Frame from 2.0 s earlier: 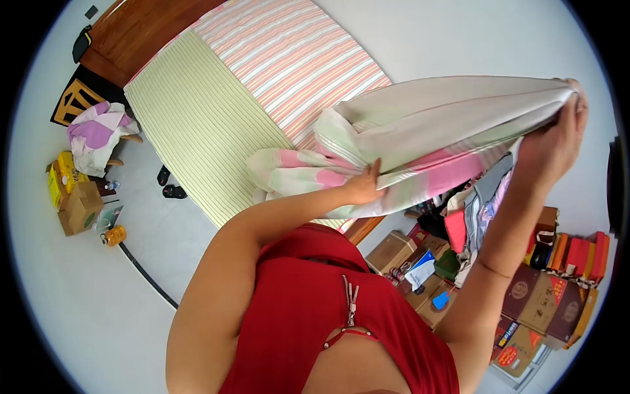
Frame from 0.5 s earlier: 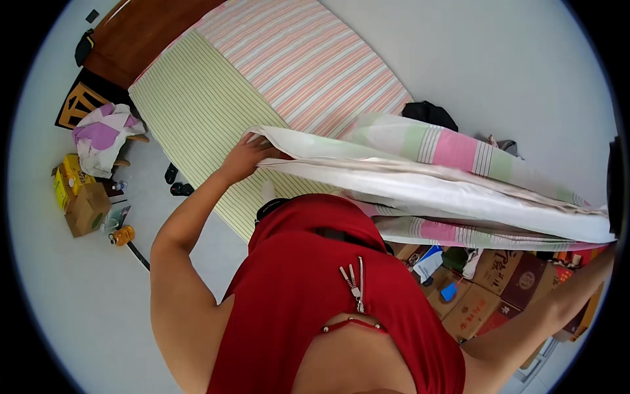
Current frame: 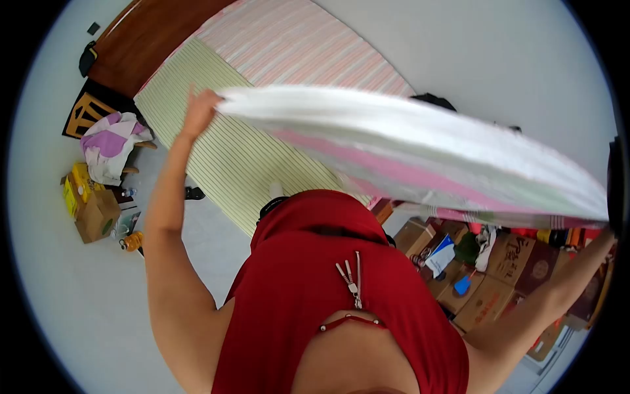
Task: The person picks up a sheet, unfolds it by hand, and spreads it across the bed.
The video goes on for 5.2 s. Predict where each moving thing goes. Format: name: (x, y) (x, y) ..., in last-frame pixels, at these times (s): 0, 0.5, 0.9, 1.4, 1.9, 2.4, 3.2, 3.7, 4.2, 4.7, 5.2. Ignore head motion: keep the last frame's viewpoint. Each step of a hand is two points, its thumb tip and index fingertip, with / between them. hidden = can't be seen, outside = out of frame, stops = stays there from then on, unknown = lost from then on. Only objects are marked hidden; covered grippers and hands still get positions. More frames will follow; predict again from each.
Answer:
pink, green and white striped sheet: (404, 153) (390, 121) (369, 119) (320, 149) (263, 107) (262, 24) outside outside (268, 17) (273, 18) (271, 12)
left hand: (213, 108)/(222, 102) (136, 33)/(149, 18) (65, 104)/(69, 75) (82, 157)/(83, 147) (57, 154)/(56, 144) (48, 119)/(47, 108) unknown
right hand: (599, 196)/(598, 192) (571, 203)/(579, 201) (520, 182)/(517, 178) (505, 194)/(501, 189) (514, 161)/(511, 157) (493, 83)/(489, 77) outside (416, 74)/(411, 73) (317, 78)/(316, 79) (314, 81)/(312, 83) (304, 70)/(309, 69)

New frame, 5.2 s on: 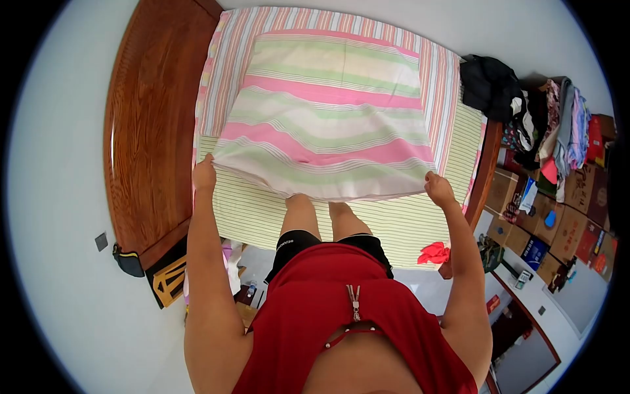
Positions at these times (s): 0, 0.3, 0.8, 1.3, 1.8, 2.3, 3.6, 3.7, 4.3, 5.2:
pink, green and white striped sheet: (328, 113) (321, 106) (301, 99) (298, 114) outside outside (305, 79) (308, 81) (316, 92) (318, 113)
left hand: (208, 164)/(210, 159) (189, 158)/(190, 154) (152, 176)/(152, 175) (175, 158)/(175, 160) (87, 7)/(88, 3) (89, 58)/(90, 54) (197, 138)/(198, 136) (200, 137)/(202, 135) (209, 142)/(210, 139) (229, 163)/(226, 156)
right hand: (426, 184)/(429, 178) (441, 192)/(437, 178) (461, 230)/(459, 227) (426, 193)/(427, 194) (574, 55)/(577, 63) (553, 135)/(552, 136) (424, 178)/(425, 179) (423, 178)/(423, 180) (417, 179)/(417, 181) (397, 189)/(399, 191)

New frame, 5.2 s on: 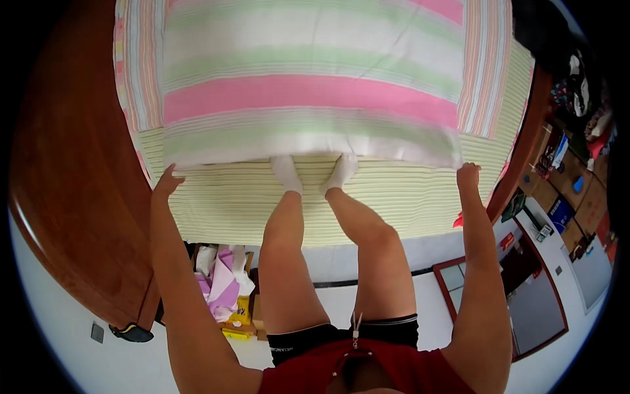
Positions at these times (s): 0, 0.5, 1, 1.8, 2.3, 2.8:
pink, green and white striped sheet: (315, 44) (319, 15) stops
left hand: (181, 175)/(174, 162) (225, 215)/(223, 205) (196, 278)/(193, 260) (206, 313)/(197, 290) (93, 254)/(93, 235) (27, 161)/(33, 143)
right hand: (462, 172)/(464, 173) (404, 212)/(402, 205) (417, 282)/(416, 269) (515, 227)/(513, 209) (495, 170)/(491, 147) (322, 173)/(331, 138)

